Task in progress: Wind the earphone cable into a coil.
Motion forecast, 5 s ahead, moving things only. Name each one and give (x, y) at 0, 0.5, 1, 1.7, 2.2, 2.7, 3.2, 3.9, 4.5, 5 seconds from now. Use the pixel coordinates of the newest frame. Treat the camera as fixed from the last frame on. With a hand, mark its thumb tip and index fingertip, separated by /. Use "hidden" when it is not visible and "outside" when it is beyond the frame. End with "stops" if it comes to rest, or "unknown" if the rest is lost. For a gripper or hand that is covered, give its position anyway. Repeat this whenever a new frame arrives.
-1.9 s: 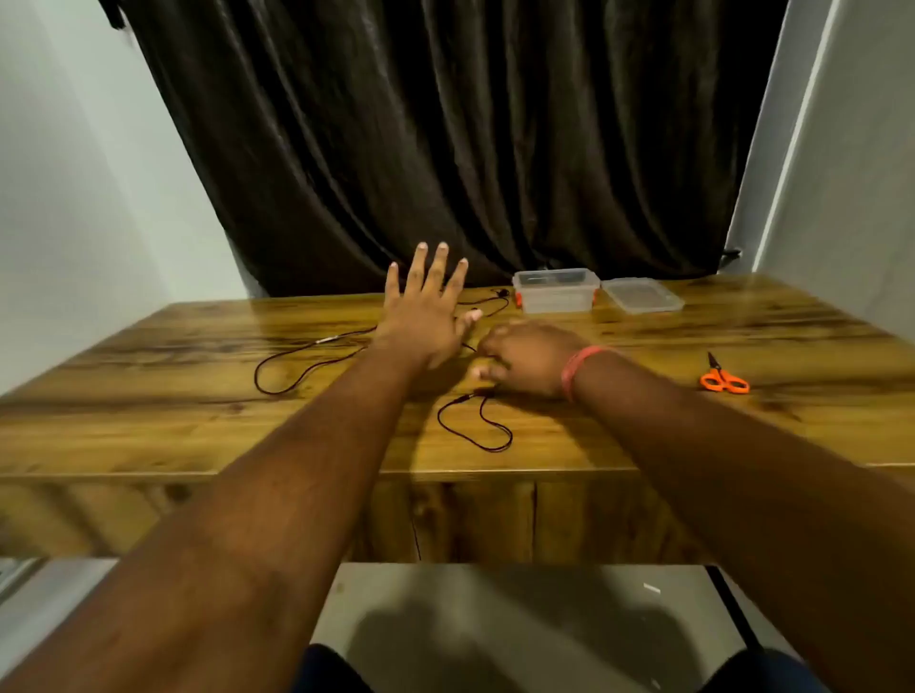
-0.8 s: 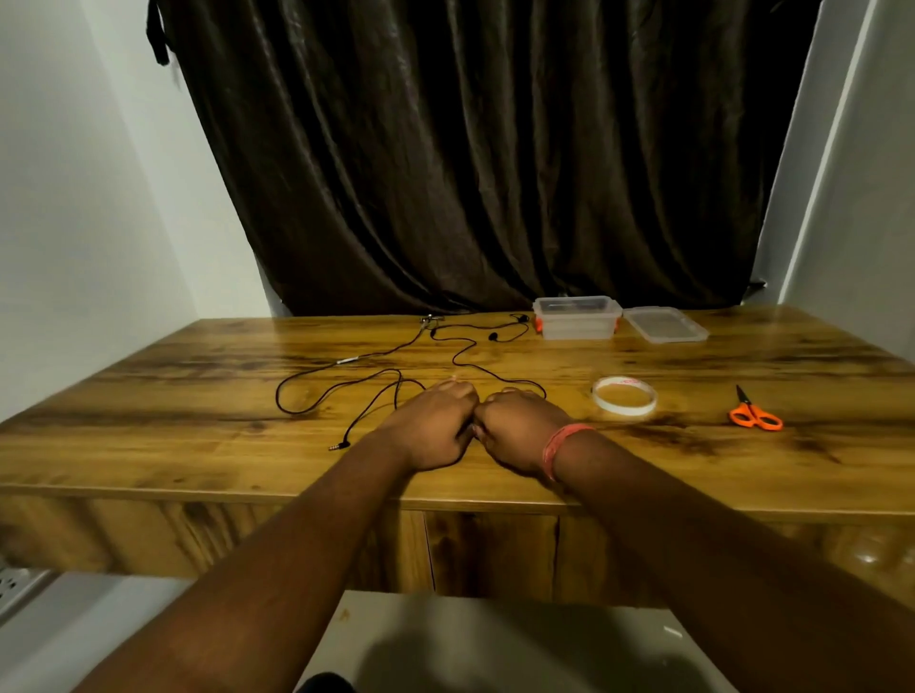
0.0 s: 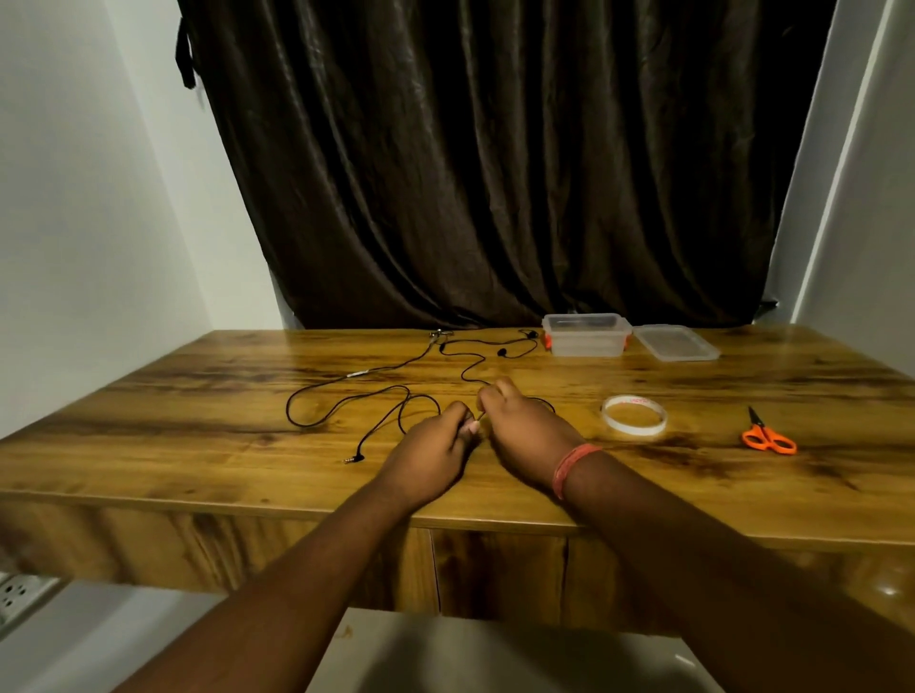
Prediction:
black wired earphones: (480, 414) (490, 366) (481, 365) (491, 374) (485, 366) (501, 382) (484, 372) (495, 375) (500, 392) (490, 369)
left hand: (478, 422)/(473, 437) (468, 357)/(483, 359) (475, 356)/(490, 361) (487, 361)/(502, 358) (482, 357)/(494, 353) (496, 369)/(513, 368) (481, 362)/(495, 358) (488, 364)/(506, 358) (495, 378)/(513, 386) (480, 359)/(497, 349)
right hand: (506, 429)/(484, 409) (502, 391)/(493, 386) (486, 368)/(481, 373) (503, 382)/(490, 382) (491, 385)/(491, 394) (515, 365)/(509, 373) (486, 390)/(486, 394) (507, 378)/(495, 382) (503, 371)/(507, 378) (498, 390)/(495, 398)

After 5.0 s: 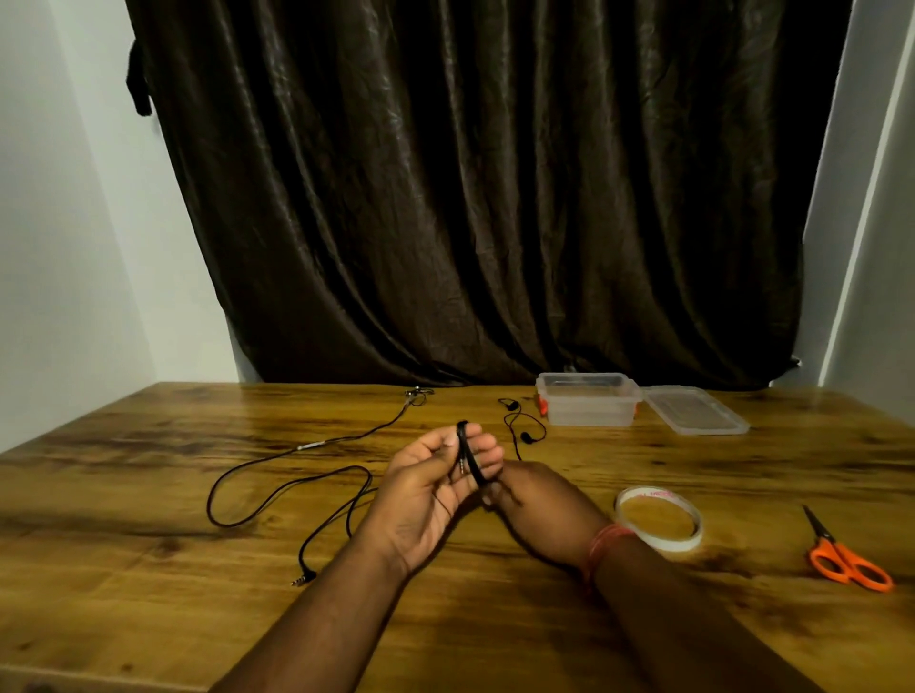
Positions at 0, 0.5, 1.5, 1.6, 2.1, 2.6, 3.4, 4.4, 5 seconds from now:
black wired earphones: (470, 454) (482, 476) (464, 462) (471, 461) (476, 475) (454, 455) (485, 471) (490, 502) (492, 498)
left hand: (458, 443)/(480, 430) (478, 460)/(500, 470) (460, 452)/(480, 447) (470, 459)/(489, 467) (473, 461)/(493, 455) (443, 439)/(460, 428) (471, 462)/(487, 462) (477, 461)/(495, 480) (468, 461)/(475, 463)
right hand: (481, 482)/(477, 493) (490, 455)/(491, 465) (468, 482)/(466, 484) (477, 470)/(475, 474) (499, 461)/(491, 471) (463, 493)/(471, 504) (494, 450)/(489, 462) (484, 468)/(480, 459) (489, 458)/(490, 463)

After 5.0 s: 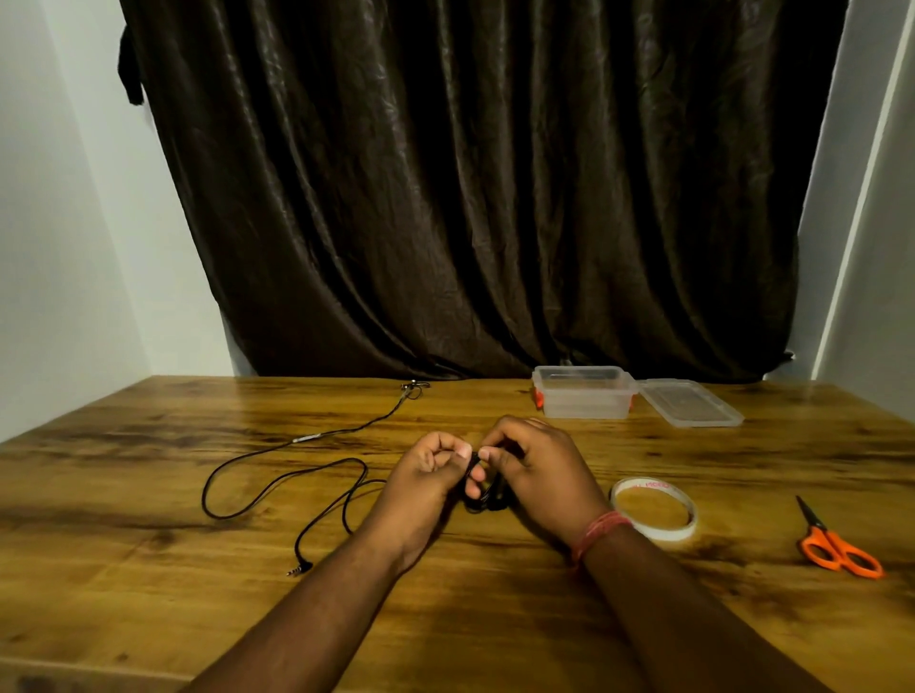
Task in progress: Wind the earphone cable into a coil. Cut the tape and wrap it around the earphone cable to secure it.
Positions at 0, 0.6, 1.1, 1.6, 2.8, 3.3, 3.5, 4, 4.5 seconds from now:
black wired earphones: (488, 489) (494, 481) (486, 471) (478, 465) (488, 480) (484, 479) (476, 461) (461, 454) (450, 451)
roll of clear tape: (653, 509) (653, 509) (653, 509) (630, 509) (503, 465) (508, 469) (509, 467) (501, 471) (498, 477)
left hand: (464, 452)/(471, 454) (472, 458)/(486, 455) (460, 462)/(476, 452) (458, 454)/(477, 452) (481, 454)/(482, 458) (480, 462)/(485, 468) (465, 450)/(471, 453) (446, 443)/(452, 442) (440, 436)/(447, 437)
right hand: (485, 449)/(486, 454) (490, 442)/(490, 446) (554, 420)/(547, 413) (628, 532)/(638, 530) (514, 481)/(514, 476) (522, 475)/(524, 475) (527, 464)/(528, 470) (535, 453)/(531, 462) (532, 463)/(527, 466)

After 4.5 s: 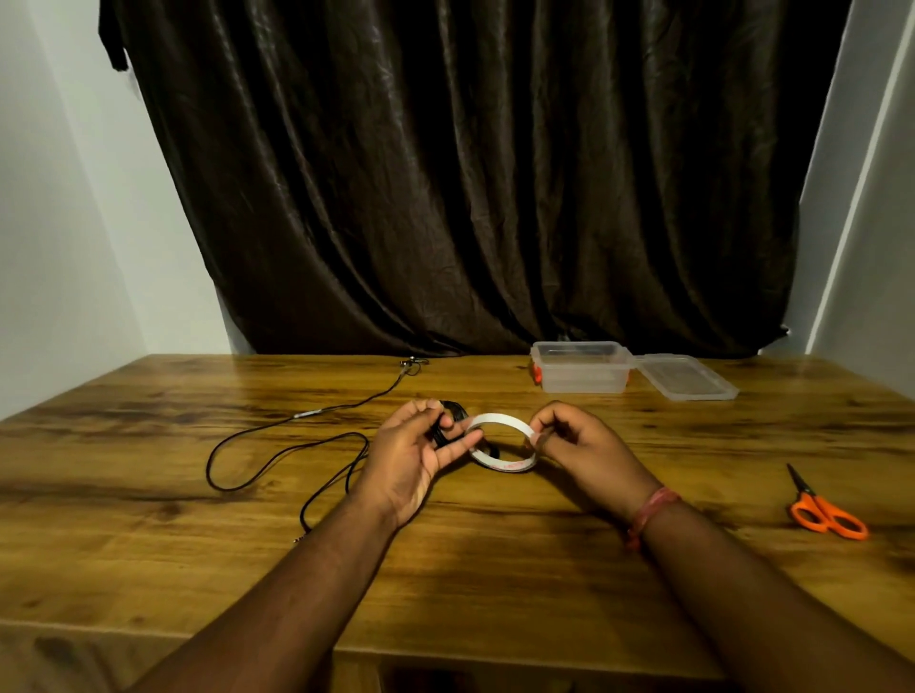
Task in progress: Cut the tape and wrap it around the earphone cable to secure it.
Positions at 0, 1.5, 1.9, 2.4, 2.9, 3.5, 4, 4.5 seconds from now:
roll of clear tape: (502, 442) (489, 482) (481, 481) (479, 477) (484, 448) (466, 474) (479, 445) (468, 446)
orange-handled scissors: (818, 507) (724, 487) (656, 504) (556, 422) (534, 407) (533, 416) (530, 411) (494, 435)
right hand: (531, 434)/(526, 437) (719, 484)/(724, 474) (657, 503)/(659, 496) (534, 441)/(538, 419) (527, 426)/(527, 404) (511, 433)/(513, 406) (511, 424)/(512, 406) (480, 457)/(482, 439)

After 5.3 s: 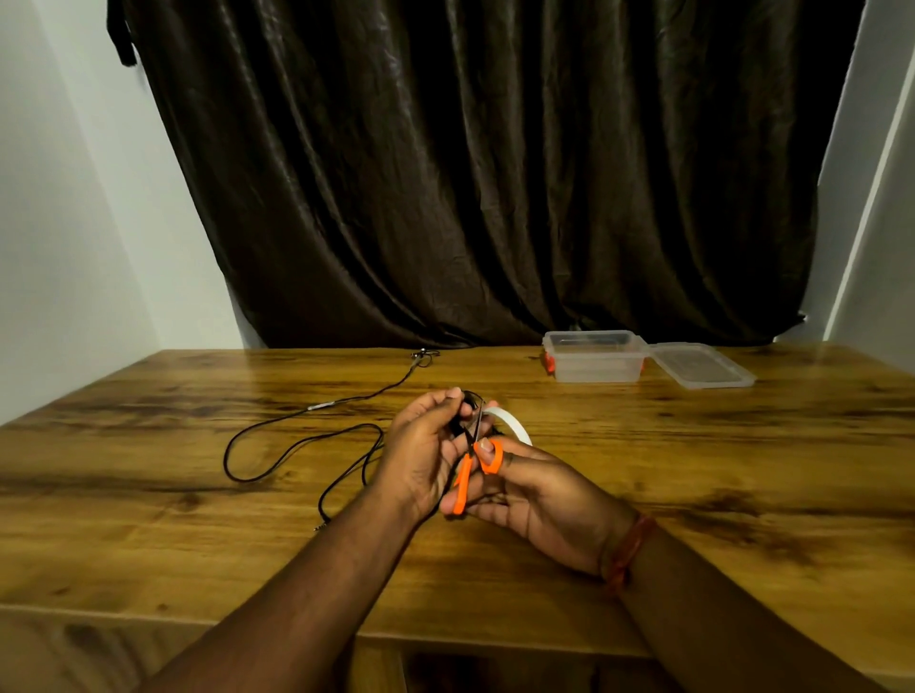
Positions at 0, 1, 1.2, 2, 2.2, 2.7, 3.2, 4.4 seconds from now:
black wired earphones: (466, 412) (470, 412) (469, 410) (465, 410) (467, 409) (472, 409) (476, 417) (500, 439)
roll of clear tape: (506, 427) (516, 422) (514, 421) (500, 445) (499, 445) (504, 449) (580, 443) (663, 457)
orange-handled scissors: (476, 456) (487, 443) (488, 445) (752, 459) (748, 474) (741, 468) stops
left hand: (464, 396)/(467, 398) (467, 398)/(472, 398) (463, 398)/(468, 396) (455, 397)/(464, 395) (455, 398)/(465, 397) (462, 401)/(472, 401) (466, 401)/(475, 404) (489, 418)/(500, 419)
right hand: (472, 448)/(448, 463) (484, 444)/(463, 451) (483, 450)/(470, 455) (748, 458)/(758, 447) (733, 451)/(746, 441) (557, 435)/(559, 426) (590, 466)/(579, 459) (489, 398)/(496, 408)

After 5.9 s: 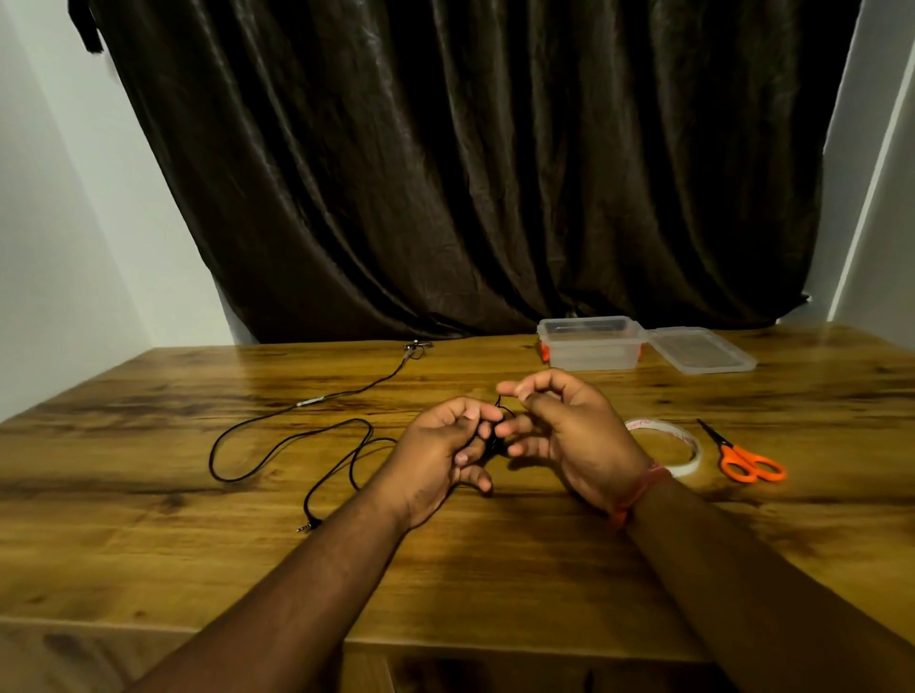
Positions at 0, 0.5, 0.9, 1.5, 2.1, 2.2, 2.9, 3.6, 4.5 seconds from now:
left hand: (478, 410)/(503, 417) (486, 416)/(499, 409) (484, 410)/(492, 410) (483, 417)/(487, 419) (487, 418)/(490, 423) (489, 418)/(491, 424) (495, 409)/(489, 422) (483, 410)/(494, 423) (480, 410)/(484, 426)
right hand: (522, 394)/(516, 395) (515, 405)/(507, 405) (514, 406)/(505, 409) (522, 408)/(509, 405) (519, 416)/(509, 404) (519, 416)/(509, 406) (503, 423)/(502, 424) (516, 411)/(503, 412) (499, 426)/(497, 419)

